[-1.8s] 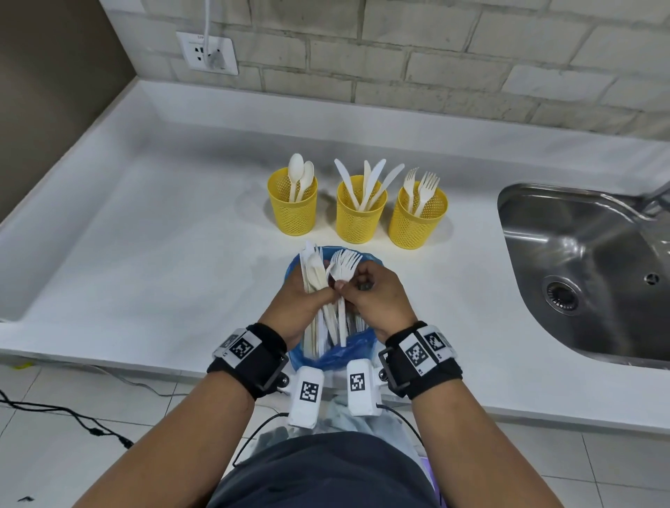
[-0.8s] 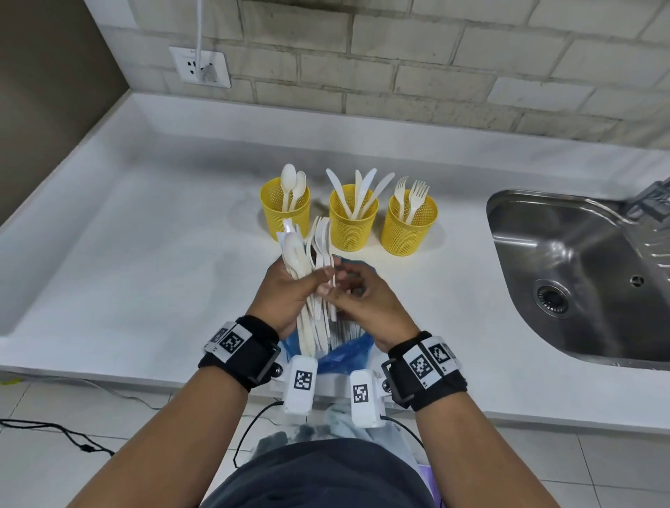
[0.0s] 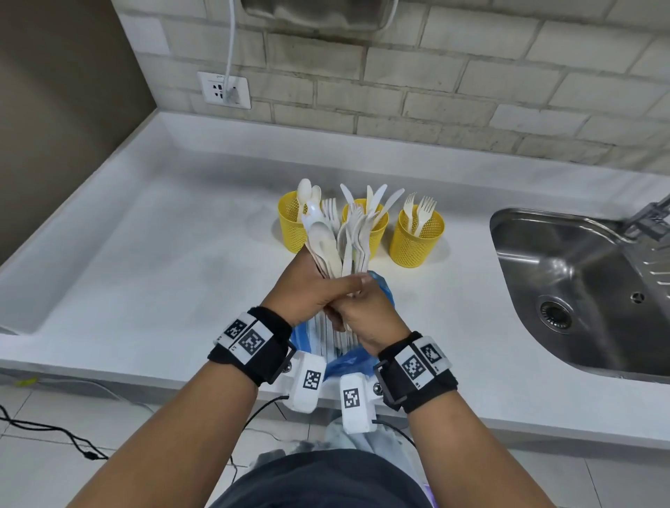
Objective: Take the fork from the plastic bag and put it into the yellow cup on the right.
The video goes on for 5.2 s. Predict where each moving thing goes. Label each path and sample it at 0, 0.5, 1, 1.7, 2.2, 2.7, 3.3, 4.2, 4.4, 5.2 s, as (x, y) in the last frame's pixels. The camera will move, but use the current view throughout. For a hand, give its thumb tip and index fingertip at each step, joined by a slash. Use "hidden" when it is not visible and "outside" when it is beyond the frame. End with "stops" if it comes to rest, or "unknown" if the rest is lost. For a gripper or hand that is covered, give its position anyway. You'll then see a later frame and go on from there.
bunch of mixed white plastic cutlery: (337, 257) (331, 252) (327, 256) (332, 255) (342, 249) (351, 244) (383, 245) (339, 223) (324, 217) (319, 203)
bunch of white plastic forks: hidden hidden hidden hidden hidden hidden (415, 222) (383, 199) stops
left hand: (367, 275)/(360, 248) (352, 263)/(350, 250) (361, 271)/(357, 254) (359, 269)/(362, 251) (359, 272)/(371, 254) (373, 256)/(378, 244) (402, 257)/(410, 246) (363, 238)/(368, 217) (348, 228)/(353, 213) (343, 213)/(351, 201)
right hand: (332, 296)/(330, 306) (325, 296)/(325, 286) (319, 303)/(325, 297) (333, 307)/(320, 272) (351, 296)/(331, 255) (378, 281)/(364, 257) (431, 214)/(423, 216) (387, 206)/(379, 209) (393, 189)/(385, 185) (355, 197)/(356, 197)

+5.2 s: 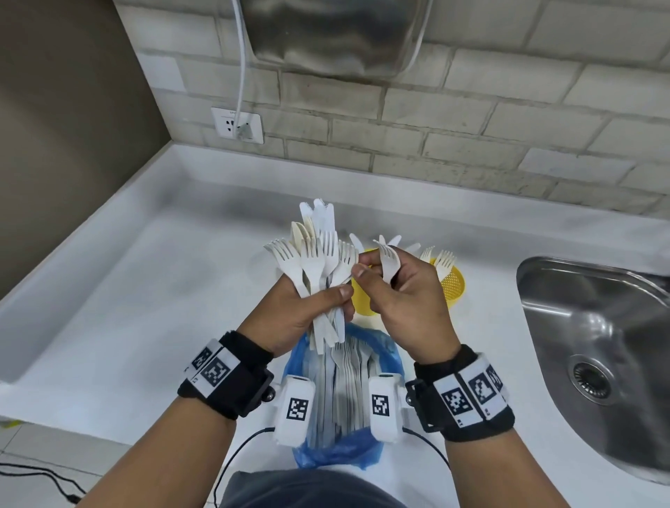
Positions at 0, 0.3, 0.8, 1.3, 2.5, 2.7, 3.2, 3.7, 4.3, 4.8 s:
bunch of mixed white plastic cutlery: (319, 272) (321, 268) (319, 270) (315, 267) (322, 267) (329, 268) (331, 270) (331, 273) (331, 279) (319, 288)
bunch of white plastic forks: (389, 268) (395, 260) (380, 266) (373, 267) (398, 257) (391, 253) (422, 255) (395, 251) (412, 265) (428, 275)
left hand: (346, 286)/(356, 271) (345, 279)/(355, 267) (347, 278)/(357, 268) (347, 276)/(350, 269) (343, 287)/(340, 293) (351, 285)/(353, 287) (356, 286)/(357, 290) (360, 287)/(369, 273) (357, 308)/(361, 293) (350, 323)/(338, 322)
right hand: (360, 268)/(361, 269) (368, 257)/(369, 262) (355, 259)/(357, 273) (364, 249)/(353, 260) (379, 232)/(384, 240) (361, 238)/(365, 248) (424, 234)/(420, 239) (355, 254)/(359, 249) (373, 251)/(388, 263) (426, 238)/(423, 258)

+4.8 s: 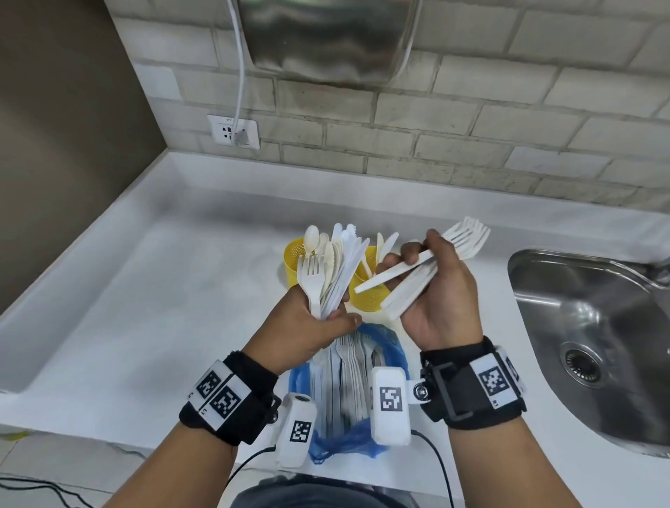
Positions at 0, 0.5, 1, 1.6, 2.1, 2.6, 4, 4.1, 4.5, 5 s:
bunch of mixed white plastic cutlery: (327, 283) (319, 286) (334, 291) (370, 297) (391, 301) (404, 294) (406, 291) (407, 285) (432, 263) (387, 258)
bunch of white plastic forks: (429, 265) (392, 259) (381, 266) (421, 266) (476, 267) (528, 275) (514, 267) (520, 264) (551, 241) (547, 239)
left hand: (358, 314)/(345, 314) (342, 310)/(338, 318) (368, 312)/(371, 314) (395, 320)/(414, 291) (413, 329)/(415, 303) (440, 327)/(424, 304) (438, 288)/(442, 282) (436, 287)/(442, 279) (454, 271)/(459, 263) (411, 266)/(418, 255)
right hand: (426, 231)/(424, 249) (344, 267)/(351, 254) (348, 269)/(350, 258) (390, 271)/(384, 256) (422, 274)/(424, 262) (511, 241)/(504, 234) (466, 248)/(474, 269) (481, 257)/(486, 272) (525, 216)/(523, 231) (503, 231)/(509, 231)

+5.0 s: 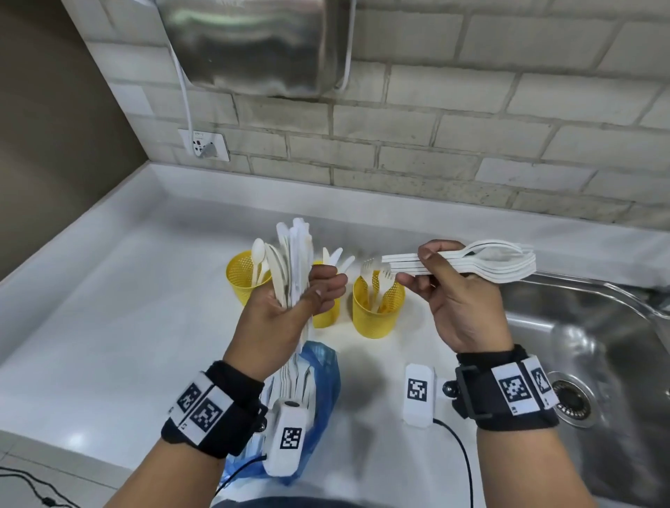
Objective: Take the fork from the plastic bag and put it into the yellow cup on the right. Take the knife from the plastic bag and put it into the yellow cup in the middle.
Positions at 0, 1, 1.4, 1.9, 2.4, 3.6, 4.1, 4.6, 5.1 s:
bunch of mixed white plastic cutlery: (292, 278) (249, 274) (266, 275) (272, 278) (275, 277) (305, 302) (305, 300) (296, 295) (296, 294)
bunch of white plastic forks: (461, 263) (421, 254) (390, 262) (365, 275) (353, 279) stops
bunch of white plastic knives: hidden hidden hidden hidden hidden hidden (322, 298) (326, 294) (331, 288)
left hand: (316, 286)/(328, 275) (274, 278)/(283, 268) (289, 283)/(298, 274) (295, 286)/(304, 278) (300, 284)/(310, 277) (331, 309)/(350, 302) (330, 308)/(350, 297) (322, 294)/(338, 282) (322, 294)/(337, 287)
right hand: (420, 252)/(423, 253) (411, 259)/(410, 261) (381, 275)/(386, 284) (358, 287)/(375, 293) (365, 277)/(373, 254) (335, 268)/(332, 275) (333, 266)/(329, 270) (345, 267)/(337, 249) (340, 258)/(333, 267)

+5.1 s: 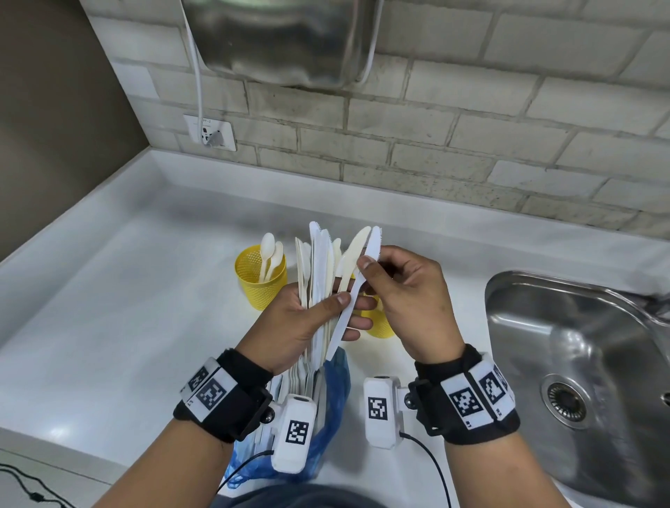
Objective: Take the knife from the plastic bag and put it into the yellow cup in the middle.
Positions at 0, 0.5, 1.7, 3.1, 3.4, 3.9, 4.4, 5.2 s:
bunch of mixed white plastic cutlery: (318, 293) (319, 293) (327, 292) (329, 291) (329, 289) (333, 290) (338, 292) (342, 293)
bunch of white plastic knives: (355, 288) (363, 277) (387, 256) (443, 259) (471, 228) (398, 246) (397, 246) (408, 242)
left hand: (345, 294)/(361, 287) (349, 296)/(365, 286) (355, 302)/(373, 301) (354, 300)/(372, 303) (353, 295)/(373, 301) (358, 300)/(373, 315) (365, 309)/(381, 318) (366, 313)/(383, 320)
right hand: (365, 258)/(357, 267) (367, 254)/(354, 264) (356, 261)/(356, 271) (462, 226)/(439, 235) (459, 209)/(443, 230) (359, 256)/(360, 243) (363, 260)/(359, 243) (377, 248)/(377, 257)

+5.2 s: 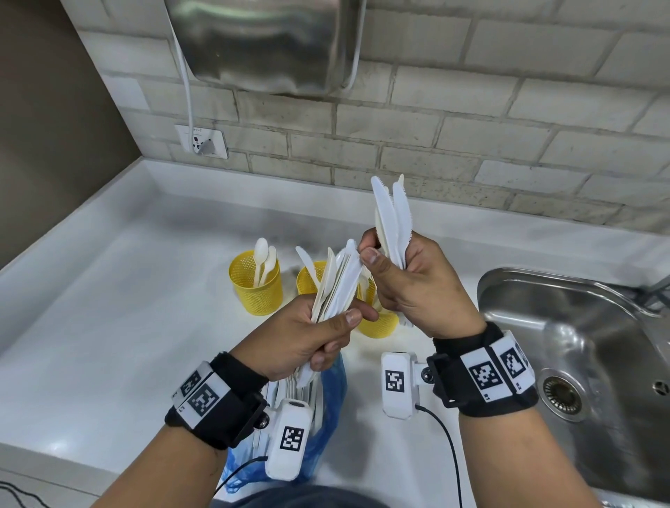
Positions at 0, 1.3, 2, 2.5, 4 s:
bunch of mixed white plastic cutlery: (333, 293) (314, 282) (315, 278) (327, 279) (337, 284)
bunch of white plastic knives: (395, 241) (432, 228) (440, 250) (417, 236) (433, 237)
left hand: (357, 311)/(374, 318) (341, 287)/(348, 302) (336, 279)/(358, 289) (350, 286)/(364, 299) (353, 289)/(365, 309)
right hand: (365, 248)/(366, 257) (400, 226)/(400, 236) (443, 225)/(426, 237) (380, 225)/(378, 240) (395, 230)/(391, 239)

